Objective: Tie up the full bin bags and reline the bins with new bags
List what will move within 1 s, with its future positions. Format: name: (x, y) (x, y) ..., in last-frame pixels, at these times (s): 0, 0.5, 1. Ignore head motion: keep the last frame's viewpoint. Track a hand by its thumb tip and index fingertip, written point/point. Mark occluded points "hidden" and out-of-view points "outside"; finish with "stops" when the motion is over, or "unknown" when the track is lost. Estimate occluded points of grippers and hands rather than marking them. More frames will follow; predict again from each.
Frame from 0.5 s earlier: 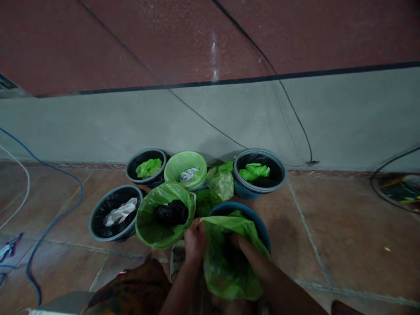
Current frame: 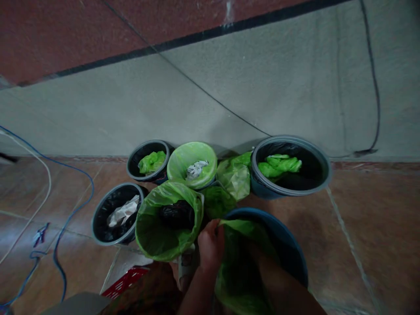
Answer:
green bin bag: (241, 262) (248, 274) (244, 272)

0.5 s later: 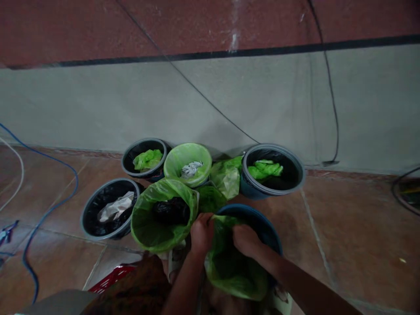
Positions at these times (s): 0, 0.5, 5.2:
right hand: (232, 231)/(231, 234) (239, 231)/(244, 235) (294, 278)/(294, 286)

